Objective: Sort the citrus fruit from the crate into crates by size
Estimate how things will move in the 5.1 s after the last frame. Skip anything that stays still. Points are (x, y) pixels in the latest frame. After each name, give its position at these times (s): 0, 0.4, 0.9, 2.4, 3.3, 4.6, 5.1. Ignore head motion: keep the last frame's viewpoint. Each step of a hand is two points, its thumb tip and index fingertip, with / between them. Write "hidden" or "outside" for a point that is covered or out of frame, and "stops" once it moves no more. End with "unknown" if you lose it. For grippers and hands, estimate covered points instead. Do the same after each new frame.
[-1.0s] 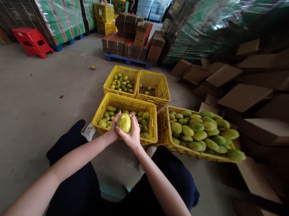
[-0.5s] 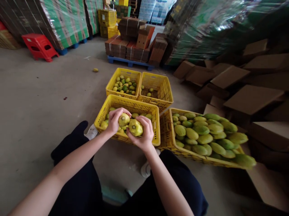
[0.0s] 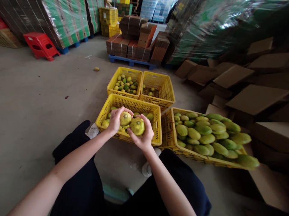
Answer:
large ridged yellow citron: (137, 126) (144, 126) (144, 126) (152, 118) (145, 124) (142, 121) (140, 127)
smooth round yellow lemon: (125, 119) (127, 120) (126, 118) (136, 116) (132, 117) (125, 115) (125, 115)
left hand: (124, 106)/(131, 114) (126, 113)/(131, 115) (124, 113)/(132, 117) (137, 123)/(135, 107) (138, 118)/(136, 115) (123, 108)/(129, 110) (123, 109)/(127, 109)
right hand: (128, 128)/(138, 116) (145, 118)/(139, 118) (145, 116)/(137, 119) (146, 119)/(153, 112) (148, 116)/(146, 118) (150, 112)/(144, 115) (142, 116)/(141, 118)

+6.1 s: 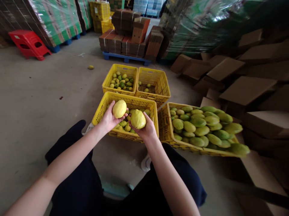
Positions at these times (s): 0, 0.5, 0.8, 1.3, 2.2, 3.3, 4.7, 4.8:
large ridged yellow citron: (138, 119) (140, 121) (140, 119) (139, 116) (141, 112) (142, 109) (139, 118) (137, 118)
smooth round yellow lemon: (119, 109) (116, 110) (118, 111) (124, 112) (123, 106) (126, 107) (118, 113) (117, 113)
left hand: (116, 101)/(125, 104) (115, 100)/(122, 104) (117, 101)/(125, 105) (119, 106)/(129, 109) (126, 108)/(121, 101) (126, 112)/(123, 103) (116, 105)/(121, 101) (115, 105)/(119, 100)
right hand: (142, 110)/(135, 112) (142, 113)/(134, 112) (141, 114)/(134, 113) (144, 110)/(133, 113) (140, 110)/(143, 109) (138, 115)/(146, 106) (145, 111)/(142, 105) (142, 112)/(140, 105)

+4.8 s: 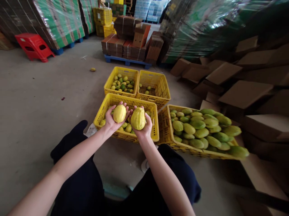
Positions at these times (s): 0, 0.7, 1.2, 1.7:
left hand: (118, 106)/(122, 101) (116, 107)/(119, 104) (118, 107)/(122, 103) (112, 103)/(117, 98)
right hand: (144, 113)/(142, 106) (138, 111)/(134, 108) (141, 112)/(134, 106) (141, 111)/(136, 108)

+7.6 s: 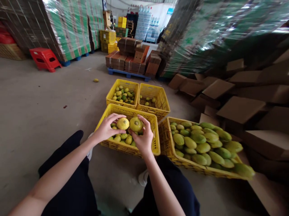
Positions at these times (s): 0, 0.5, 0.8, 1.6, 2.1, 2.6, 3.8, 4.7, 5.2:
smooth round yellow lemon: (136, 124) (137, 126) (137, 127) (136, 130) (119, 128) (121, 121) (116, 124) (116, 120) (114, 121)
small yellow lemon: (123, 124) (124, 123) (125, 122) (117, 125) (129, 123) (116, 132) (126, 125) (129, 125) (135, 129)
left hand: (127, 131)/(126, 118) (127, 130)/(124, 118) (124, 121)/(123, 120) (118, 115)/(122, 120) (121, 118)/(125, 119) (116, 114)/(123, 116) (115, 114)/(117, 116) (113, 116)/(122, 117) (112, 112)/(115, 112)
right hand: (130, 129)/(138, 118) (129, 130)/(138, 118) (136, 125)/(137, 121) (139, 120)/(132, 124) (116, 129)/(123, 118) (110, 137)/(114, 124) (127, 131)/(123, 119) (129, 123)/(129, 122) (137, 119)/(132, 121)

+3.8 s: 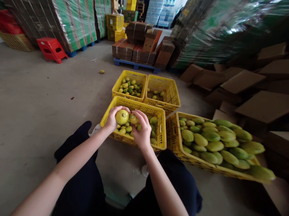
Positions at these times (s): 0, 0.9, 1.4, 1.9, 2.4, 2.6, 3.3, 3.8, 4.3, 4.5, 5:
smooth round yellow lemon: (122, 117) (122, 112) (120, 113) (121, 114) (121, 112) (122, 115) (124, 117) (126, 118) (125, 118) (125, 118) (124, 127)
small yellow lemon: (134, 118) (136, 119) (143, 122) (141, 123) (141, 122) (139, 124) (141, 125) (142, 124) (143, 124) (142, 124) (135, 120)
left hand: (121, 106)/(124, 108) (119, 108)/(129, 110) (118, 104)/(122, 104) (116, 111)/(120, 107) (117, 107)/(122, 105) (117, 106)/(125, 105) (123, 106)/(125, 109) (125, 109)/(131, 112) (128, 106)/(132, 113) (126, 109)/(129, 110) (128, 114)/(132, 112)
right hand: (134, 124)/(130, 112) (136, 116)/(136, 115) (145, 112)/(140, 115) (143, 115)/(140, 115) (142, 113)/(140, 115) (141, 113)/(138, 115) (144, 115)/(141, 117) (145, 115)/(142, 116) (146, 115)/(142, 116) (148, 114)/(146, 114) (118, 129)/(124, 116)

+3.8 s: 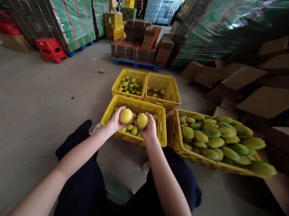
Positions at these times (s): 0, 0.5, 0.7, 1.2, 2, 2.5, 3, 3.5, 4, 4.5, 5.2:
smooth round yellow lemon: (126, 116) (124, 116) (124, 116) (124, 124) (135, 117) (141, 113) (141, 121) (144, 120) (143, 119) (140, 120) (136, 123)
small yellow lemon: (142, 121) (143, 122) (142, 121) (134, 117) (124, 112) (127, 111) (123, 111) (124, 112) (126, 113) (125, 118) (120, 115)
left hand: (125, 107)/(131, 110) (127, 104)/(132, 110) (126, 107)/(128, 108) (127, 111)/(131, 110) (120, 102)/(125, 106) (131, 108)/(125, 105) (122, 105)/(129, 105) (123, 102)/(127, 105) (124, 106)/(130, 107) (125, 102)/(129, 108) (119, 108)/(124, 106)
right hand: (145, 113)/(142, 113) (146, 112)/(142, 113) (147, 111)/(145, 111) (118, 127)/(123, 113) (129, 118)/(136, 109) (138, 112)/(145, 112) (145, 111)/(144, 115) (148, 110)/(144, 114) (149, 112)/(142, 114) (143, 110)/(139, 110) (142, 108)/(131, 112)

